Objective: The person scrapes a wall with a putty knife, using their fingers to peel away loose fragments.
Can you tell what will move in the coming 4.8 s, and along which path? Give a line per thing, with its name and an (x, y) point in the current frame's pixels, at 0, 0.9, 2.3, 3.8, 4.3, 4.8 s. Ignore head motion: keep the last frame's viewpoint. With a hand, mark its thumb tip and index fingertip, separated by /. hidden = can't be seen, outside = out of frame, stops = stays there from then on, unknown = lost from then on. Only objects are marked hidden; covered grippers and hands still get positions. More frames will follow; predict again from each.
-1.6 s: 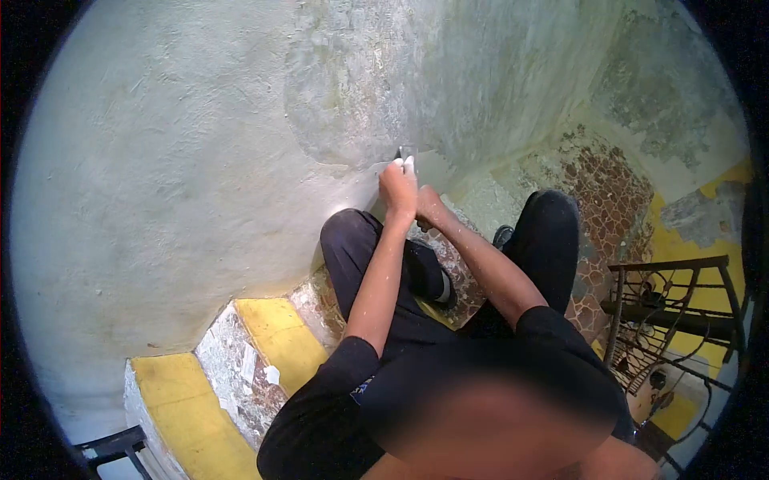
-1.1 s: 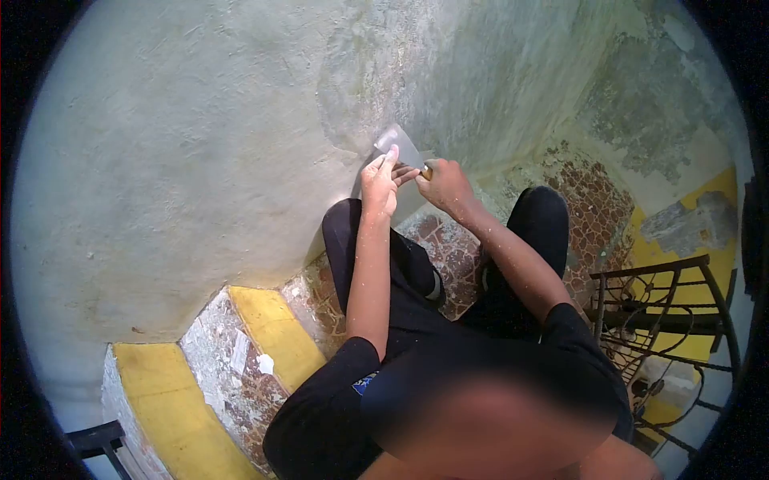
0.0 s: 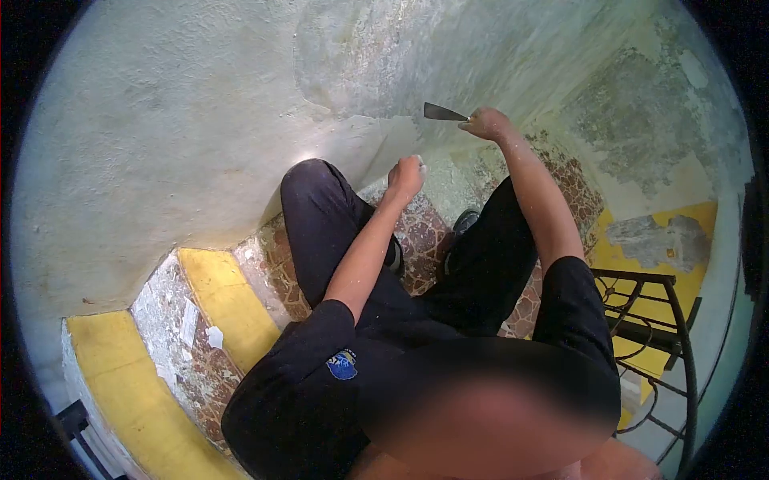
metal putty knife with yellow handle: (454, 115) (439, 125) (433, 134) (433, 127) (436, 132) (429, 137)
left hand: (423, 166)/(420, 166) (413, 127)/(417, 127) (412, 133)/(414, 133) (414, 134)/(418, 135) (413, 137)/(417, 139) (406, 143)/(412, 144)
right hand: (459, 127)/(475, 125) (452, 121)/(459, 113) (450, 128)/(453, 131) (445, 109)/(450, 115) (443, 121)/(450, 121) (440, 146)/(454, 139)

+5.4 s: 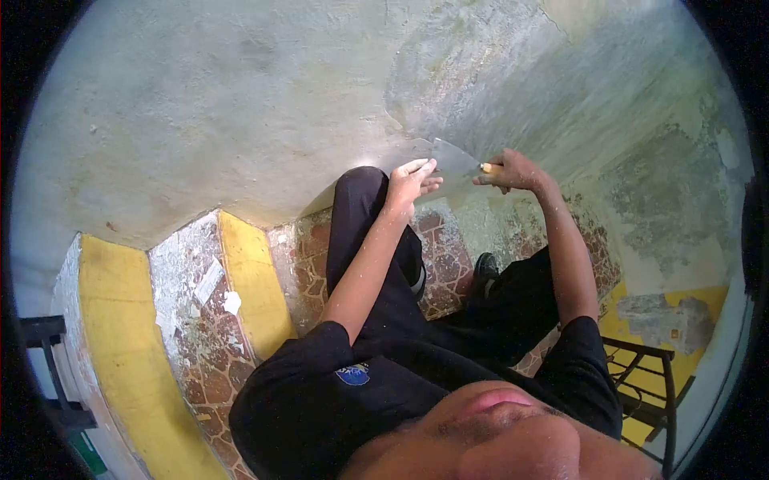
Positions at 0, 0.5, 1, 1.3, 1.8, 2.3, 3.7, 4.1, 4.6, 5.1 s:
metal putty knife with yellow handle: (467, 162) (447, 144) (433, 149) (421, 152) (432, 129) (440, 110) (433, 149) (426, 151) stops
left hand: (435, 163)/(433, 162) (427, 158)/(425, 149) (427, 164)/(416, 151) (423, 164)/(409, 155) (428, 160)/(395, 135) (428, 156)/(382, 130) (431, 177)/(404, 136) (420, 176)/(397, 134) (412, 178)/(397, 134) (414, 182)/(398, 135)
right hand: (476, 182)/(495, 181) (459, 154)/(476, 154) (447, 156)/(460, 152) (436, 158)/(449, 152) (443, 139)/(457, 137) (456, 120)/(462, 119) (437, 164)/(450, 174) (430, 168)/(441, 182) (420, 170)/(428, 188) (419, 167)/(428, 184)

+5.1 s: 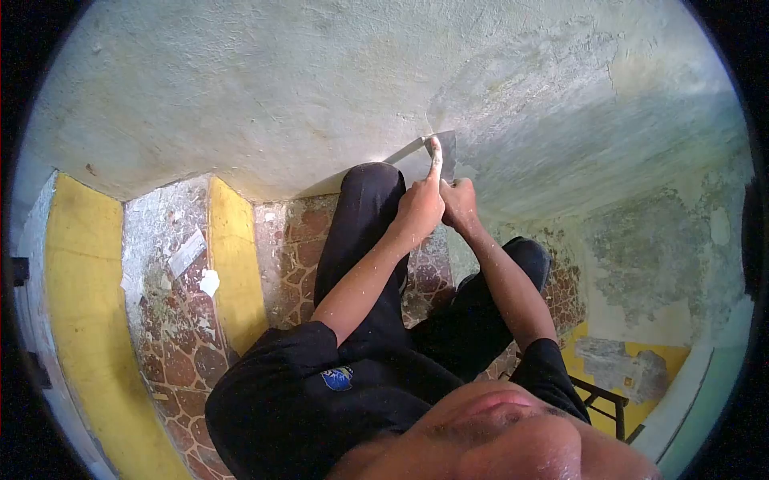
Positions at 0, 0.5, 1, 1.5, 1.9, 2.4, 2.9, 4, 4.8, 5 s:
metal putty knife with yellow handle: (448, 166) (445, 165) (441, 163) (449, 159) (455, 156) (469, 165) (467, 166) (459, 170) (457, 131) (475, 136)
left hand: (434, 194)/(430, 143) (428, 193)/(429, 143) (420, 187)/(427, 135) (433, 185)/(429, 133) (441, 191)/(434, 135) (450, 196)/(441, 144) (449, 196)/(436, 147) (449, 198)/(432, 148) (436, 182)/(428, 138) (447, 189)/(438, 137)
right hand: (439, 179)/(444, 198) (431, 178)/(436, 196) (422, 174)/(427, 193) (444, 173)/(450, 186) (455, 171)/(464, 181) (468, 182)/(474, 191) (466, 183)/(473, 193) (455, 186)/(458, 201) (443, 140)/(445, 160) (462, 144)/(462, 163)

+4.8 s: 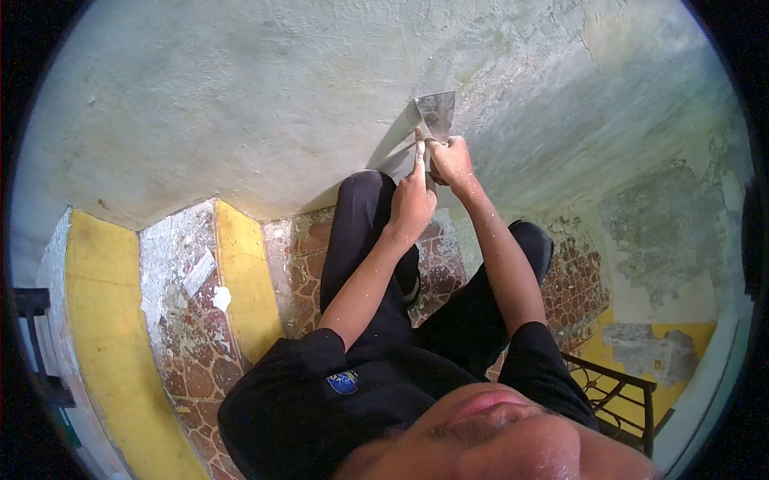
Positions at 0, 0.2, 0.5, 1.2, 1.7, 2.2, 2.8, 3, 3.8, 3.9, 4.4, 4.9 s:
metal putty knife with yellow handle: (441, 128) (460, 131) (526, 131) (530, 125) (513, 122) (512, 121) (451, 162) (449, 160) (443, 160) (442, 159) (430, 153) (425, 155)
left hand: (427, 182)/(412, 139) (438, 187)/(421, 137) (437, 189)/(422, 137) (446, 189)/(420, 141) (443, 192)/(425, 139) (442, 192)/(430, 137) (427, 149)/(429, 145) (424, 150)/(427, 148) (418, 149)/(421, 145) (418, 149)/(421, 146) (409, 143)/(412, 141) (406, 143)/(406, 138)
right hand: (428, 140)/(433, 159) (448, 140)/(451, 160) (498, 126)/(496, 150) (521, 125)/(514, 146) (499, 121)/(495, 147) (512, 120)/(493, 150) (455, 167)/(471, 200) (452, 166)/(471, 198) (446, 161)/(467, 192) (444, 161)/(463, 192) (427, 158)/(440, 192) (424, 158)/(434, 194)

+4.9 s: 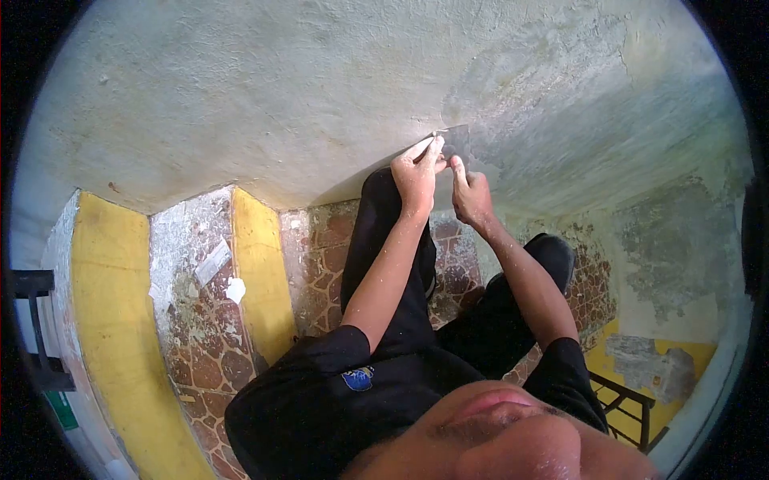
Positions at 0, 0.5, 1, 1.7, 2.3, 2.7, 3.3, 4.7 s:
metal putty knife with yellow handle: (455, 156) (454, 155) (464, 149) (506, 119) (495, 135) (507, 136) (438, 162) (437, 28)
left hand: (439, 142)/(438, 137) (437, 139)/(436, 134) (441, 134)/(442, 133) (433, 132)/(420, 120) (412, 165)/(396, 156) (391, 236)/(379, 224) (445, 171)/(429, 164) outside
right hand: (455, 158)/(461, 196) (451, 156)/(453, 195) (460, 151)/(469, 178) (507, 129)/(500, 141) (492, 151)/(492, 147) (497, 153)/(491, 150) (440, 172)/(451, 174) (430, 85)/(445, 94)

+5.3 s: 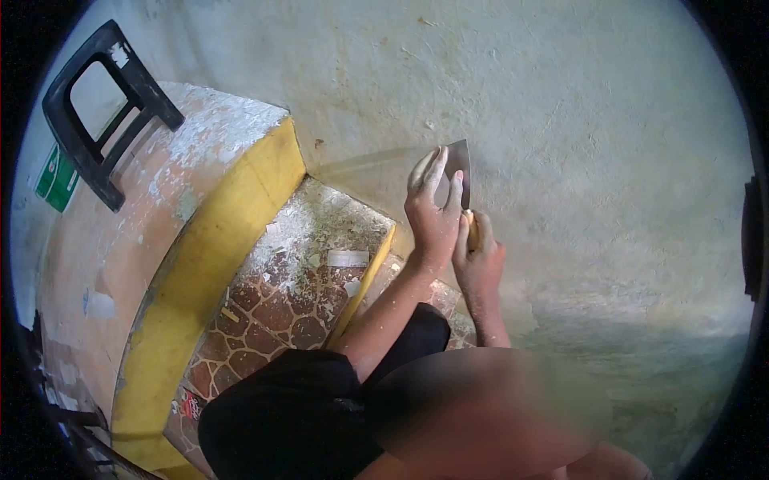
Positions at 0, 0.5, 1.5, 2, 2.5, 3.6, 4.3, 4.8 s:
metal putty knife with yellow handle: (464, 196) (448, 179) (447, 177) (448, 178) (420, 165) (482, 188) (533, 228) (552, 339)
left hand: (453, 172)/(437, 152) (441, 177)/(433, 139) (427, 183)/(430, 158) (422, 181)/(426, 152) (405, 164)/(407, 135) (342, 181)/(348, 149) (425, 173)/(443, 174) (499, 340)/(493, 314)
right hand: (464, 222)/(470, 213) (443, 203)/(450, 197) (443, 194)/(449, 197) (444, 199)/(450, 205) (407, 186)/(414, 195) (477, 193)/(481, 199) (523, 246)/(526, 256) (548, 344)/(549, 354)

